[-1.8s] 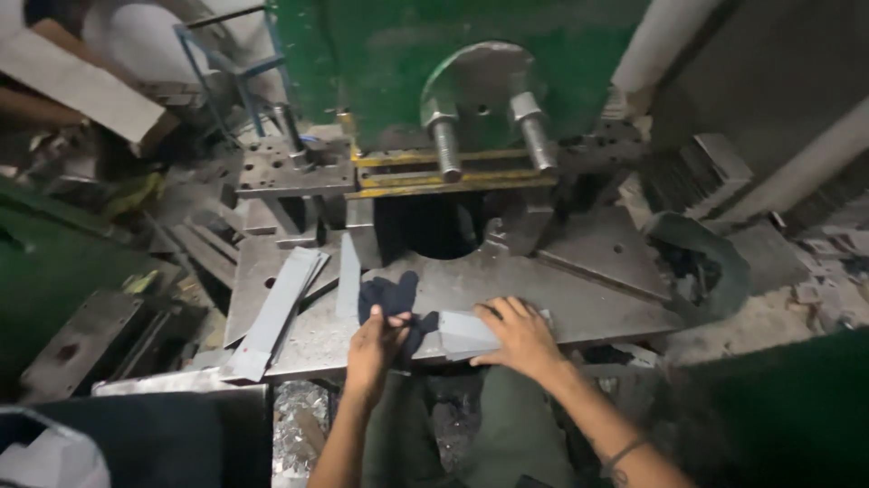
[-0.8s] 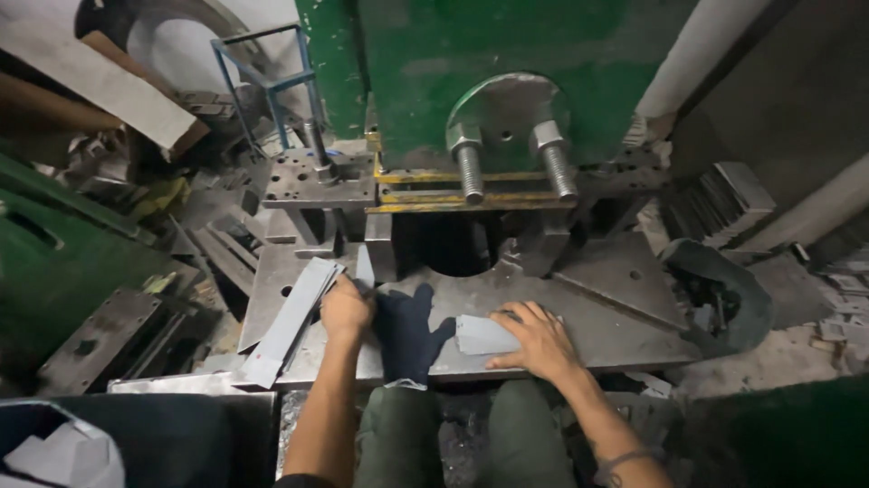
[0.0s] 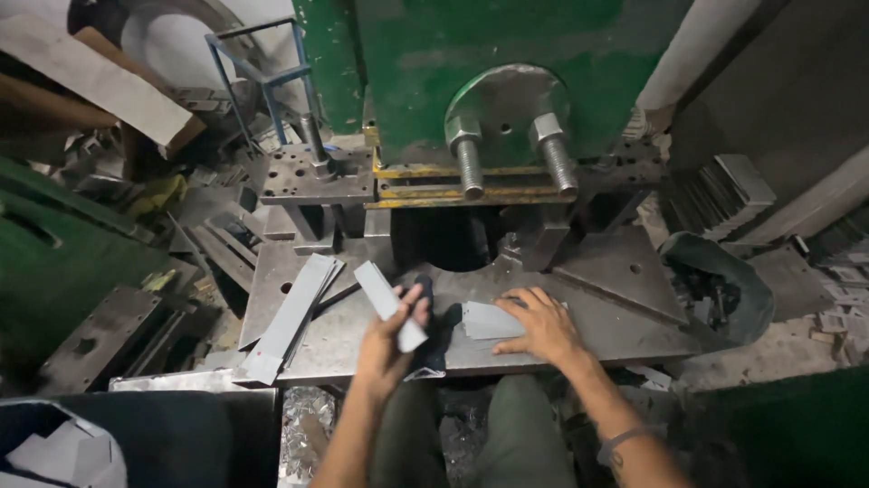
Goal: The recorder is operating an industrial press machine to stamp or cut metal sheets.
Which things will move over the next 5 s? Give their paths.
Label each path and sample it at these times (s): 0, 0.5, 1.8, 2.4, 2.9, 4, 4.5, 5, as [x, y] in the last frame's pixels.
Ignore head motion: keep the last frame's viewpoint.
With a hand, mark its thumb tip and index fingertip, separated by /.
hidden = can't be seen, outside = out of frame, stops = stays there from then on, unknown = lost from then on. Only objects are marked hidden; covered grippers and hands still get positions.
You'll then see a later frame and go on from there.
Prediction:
bunch of grey metal strips: [388, 305] [367, 304] [404, 313] [403, 311] [405, 308] [401, 313] [396, 314] [404, 312]
dark blue work glove: [429, 333] [402, 323] [364, 313] stops
grey metal strip: hidden hidden [433, 314] [464, 196] [459, 183] hidden [503, 242] [499, 291]
grey metal strip: hidden hidden hidden [436, 313] [439, 310] [432, 305] [422, 296] [429, 300]
left hand: [405, 308]/[400, 289] [386, 310]/[379, 296] [434, 327]/[420, 315] [425, 318]/[426, 316] [428, 319]/[427, 315] [421, 319]/[422, 312] [412, 315]/[414, 305] [420, 315]/[422, 307]
right hand: [494, 354]/[497, 307] [496, 351]/[496, 304] [441, 315]/[445, 312] [491, 211]/[491, 208] [484, 197]/[482, 192] [492, 203]/[495, 190] [512, 254]/[506, 257] [513, 308]/[507, 318]

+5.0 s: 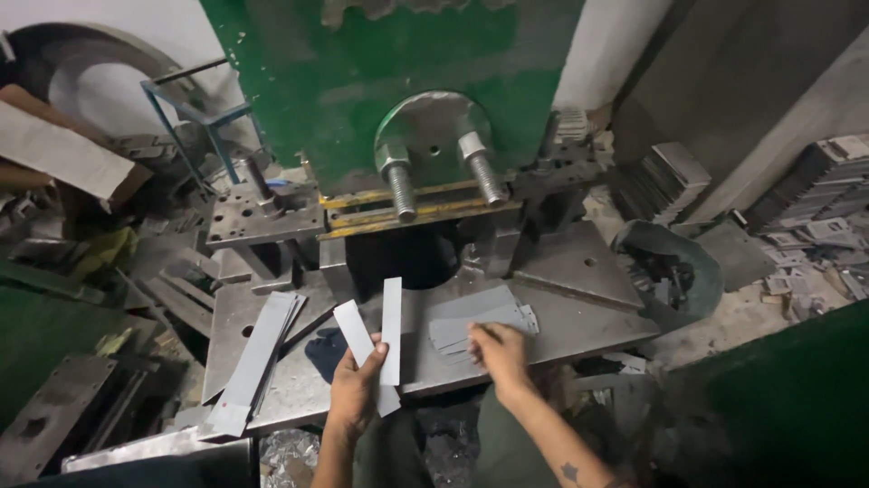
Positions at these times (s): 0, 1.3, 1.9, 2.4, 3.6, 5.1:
grey metal strip: [391, 331] [390, 215] [392, 215] hidden [446, 311] [446, 311]
grey metal strip: hidden [395, 433] [395, 433] [395, 433] [404, 431] [406, 214]
left hand: [381, 348]/[384, 339] [365, 345]/[379, 344] [363, 344]/[379, 344] [365, 343]/[381, 344] [354, 345]/[370, 335] [360, 353]/[375, 336]
right hand: [473, 328]/[470, 339] [423, 228]/[426, 220] [435, 228]/[439, 218] [435, 223]/[435, 218] [403, 423]/[411, 419] [442, 225]/[443, 220]

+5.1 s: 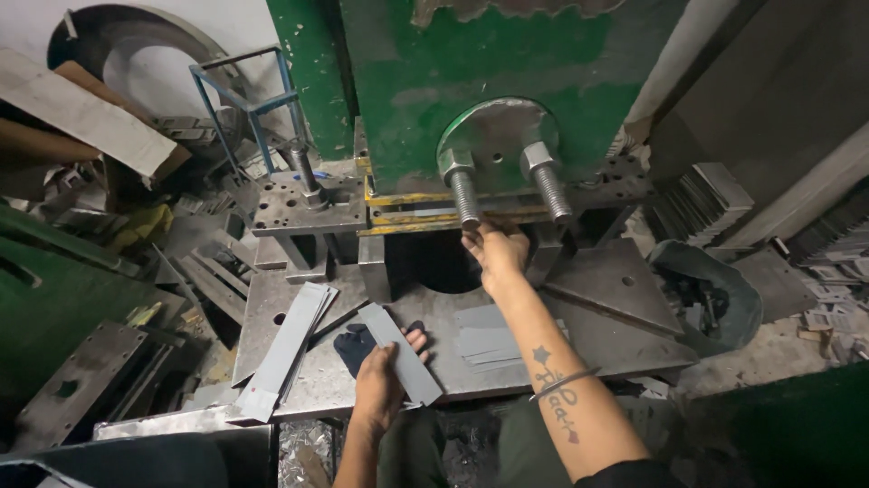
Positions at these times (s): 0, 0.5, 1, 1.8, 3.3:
bunch of grey metal strips: [399, 354] [399, 352] [398, 349] [382, 333] [390, 351]
grey metal strip: [444, 211] [460, 233] [479, 258] [487, 312] [487, 312]
grey metal strip: hidden hidden hidden [414, 347] [442, 210]
right hand: [482, 226]/[483, 221] [478, 222]/[481, 216] [494, 267]/[487, 266] [424, 348]/[428, 339] [480, 229]/[486, 216]

